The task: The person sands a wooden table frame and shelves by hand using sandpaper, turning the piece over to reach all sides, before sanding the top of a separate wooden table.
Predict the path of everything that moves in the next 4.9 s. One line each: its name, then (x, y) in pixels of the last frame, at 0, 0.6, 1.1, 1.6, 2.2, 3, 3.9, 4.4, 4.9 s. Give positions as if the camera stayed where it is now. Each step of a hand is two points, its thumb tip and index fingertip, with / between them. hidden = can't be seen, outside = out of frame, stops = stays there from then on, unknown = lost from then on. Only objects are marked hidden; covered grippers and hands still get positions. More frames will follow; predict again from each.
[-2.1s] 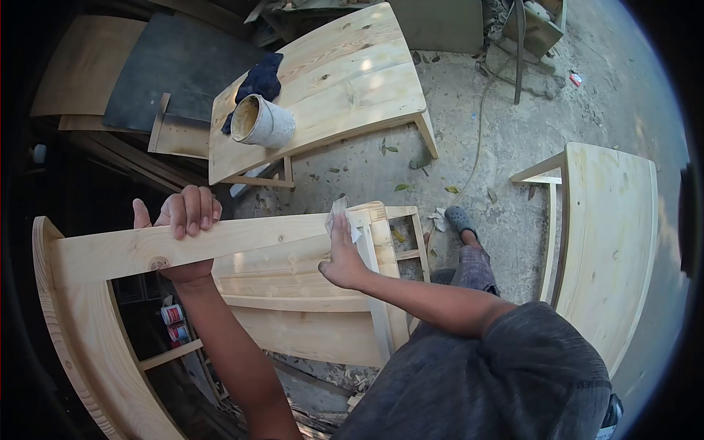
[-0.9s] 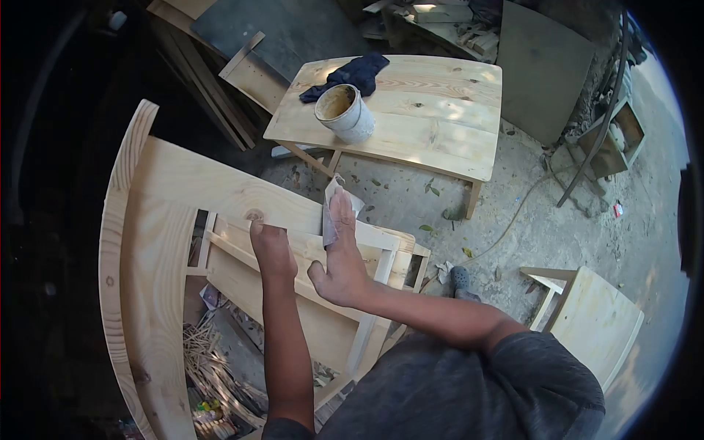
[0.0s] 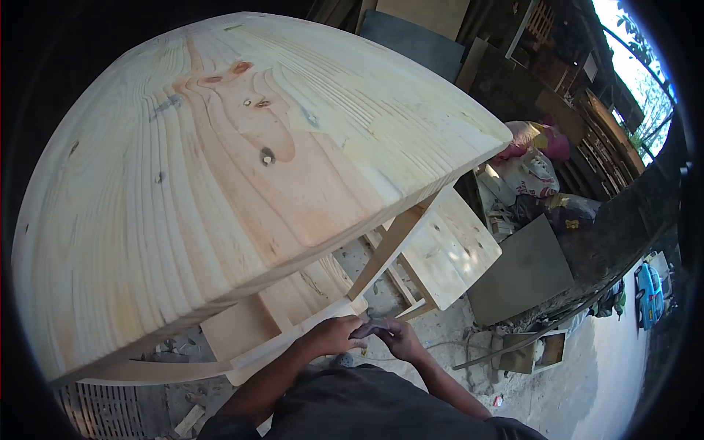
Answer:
grey-white sandpaper sheet: (371, 327) (407, 223) (422, 208) (385, 250) (347, 295) (362, 257) hidden hidden hidden
left hand: (365, 347)/(362, 326) (439, 238)/(418, 198) (431, 228)/(420, 197) (405, 267)/(382, 246) (360, 305)/(343, 293) (389, 273)/(367, 252) (398, 240)/(373, 230) unknown
right hand: (376, 333)/(370, 326) (426, 62)/(420, 64) (437, 83)/(429, 95) (420, 84)/(416, 81) (425, 122)/(430, 99) (391, 103)/(400, 84) (568, 85)/(487, 49) unknown

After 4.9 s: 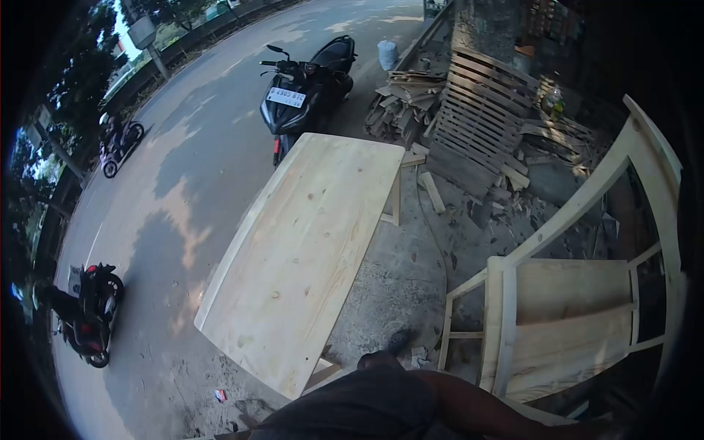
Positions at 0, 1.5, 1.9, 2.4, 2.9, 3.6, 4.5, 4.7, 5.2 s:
grey-white sandpaper sheet: hidden (513, 408) (516, 408) (527, 414) (527, 405) (608, 410) (592, 412) hidden (610, 416)

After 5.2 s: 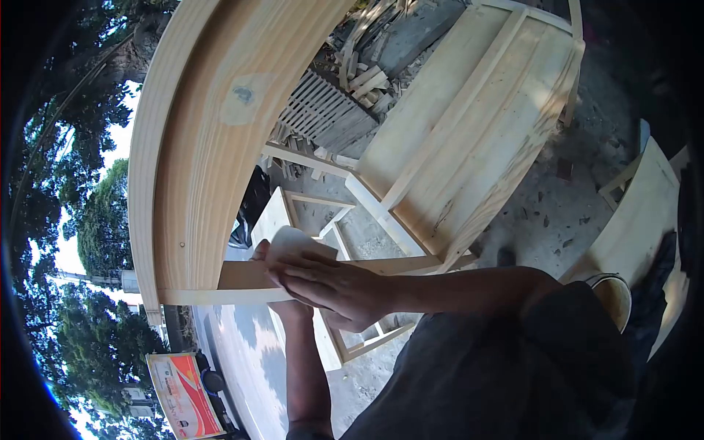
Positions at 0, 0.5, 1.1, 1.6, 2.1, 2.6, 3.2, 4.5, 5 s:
grey-white sandpaper sheet: (297, 249) (333, 256) (431, 260) (417, 243) (421, 233) (421, 241) (395, 214) (415, 280) (424, 281)
left hand: (265, 265)/(266, 246) (240, 262)/(262, 245) (326, 260)/(350, 275) (353, 271)/(369, 267) (336, 261)/(372, 267) (331, 258)/(371, 267) (334, 256)/(373, 265) (412, 267)/(425, 255) (243, 282)/(296, 260)
right hand: (335, 301)/(291, 269) (354, 307)/(322, 273) (428, 276)/(420, 249) (418, 251)/(413, 240) (407, 242)/(405, 230) (416, 245)/(410, 237) (393, 223)/(395, 222) (392, 281)/(422, 277) (406, 282)/(425, 276)

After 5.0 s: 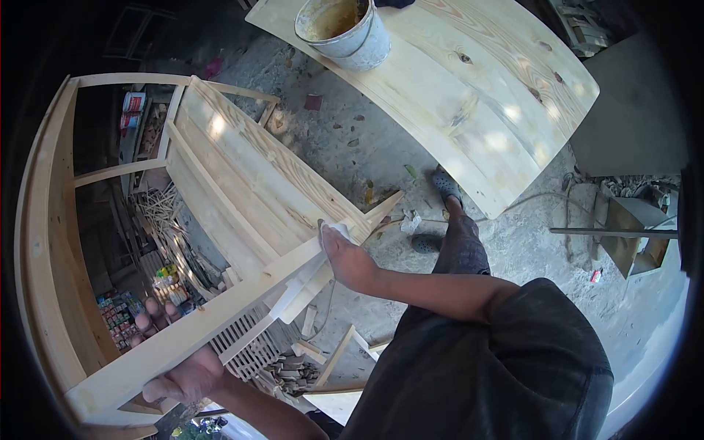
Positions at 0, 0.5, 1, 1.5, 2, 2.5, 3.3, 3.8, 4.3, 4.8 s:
grey-white sandpaper sheet: (334, 235) (334, 231) (319, 245) (338, 228) (318, 239) (301, 242) (114, 367) (125, 379) (91, 380) (109, 368)
left hand: (153, 402)/(142, 331) (149, 396)/(153, 336) (149, 392)/(153, 333) (150, 392)/(156, 336) (148, 393)/(152, 328) (148, 392)/(155, 328) (167, 335)/(169, 295) (158, 318)/(164, 282) (154, 312)/(159, 279) (163, 317)/(166, 289)
right hand: (335, 259)/(327, 233) (332, 251)/(330, 228) (326, 261)/(320, 237) (338, 248)/(335, 228) (324, 257)/(318, 231) (314, 281)/(283, 260) (159, 390)/(105, 394) (151, 390)/(115, 400) (134, 393)/(94, 404) (138, 383)/(102, 391)

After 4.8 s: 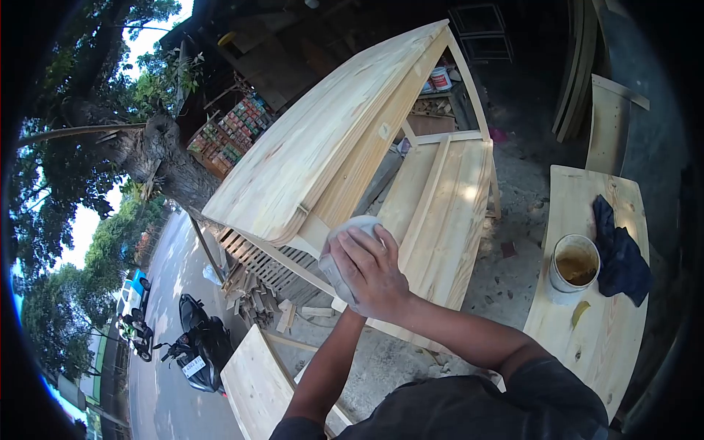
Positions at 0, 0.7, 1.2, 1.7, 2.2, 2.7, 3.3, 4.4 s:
grey-white sandpaper sheet: (350, 251) (318, 249) (333, 243) (355, 271) (325, 235) (374, 278) (320, 247) (404, 300)
left hand: (370, 258)/(393, 259) (375, 262)/(395, 287) (379, 262)/(397, 271) (370, 264)/(385, 269) (370, 266)/(387, 277) (387, 275)/(402, 272) (400, 337)/(404, 330) (344, 235)/(373, 269)
right hand: (342, 271)/(329, 248) (331, 256)/(303, 249) (339, 273)/(316, 245) (338, 274)/(330, 255) (324, 267)/(304, 240) (353, 282)/(351, 260) (314, 279)/(307, 235) (388, 315)/(405, 291)

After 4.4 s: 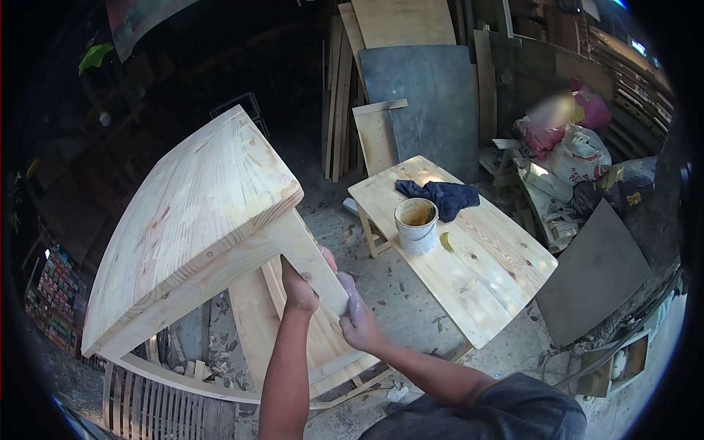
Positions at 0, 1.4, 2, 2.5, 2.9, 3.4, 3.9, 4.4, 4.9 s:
grey-white sandpaper sheet: (349, 293) (350, 302) (307, 239) (365, 322) (362, 331) (321, 300) (329, 316) (314, 271) (294, 203)
left hand: (283, 245)/(324, 259) (353, 308)/(340, 318) (305, 304)/(273, 317) (282, 272)/(299, 272) (302, 268)/(314, 266) (313, 306)/(289, 293) (165, 297)/(136, 326) (338, 266)/(291, 277) (302, 310)/(291, 296)
right hand: (348, 318)/(344, 285) (353, 326)/(359, 295) (326, 291)/(325, 246) (372, 337)/(363, 321) (374, 344)/(357, 328) (350, 302)/(321, 301) (342, 315)/(331, 304) (358, 302)/(351, 309) (310, 228)/(293, 194)

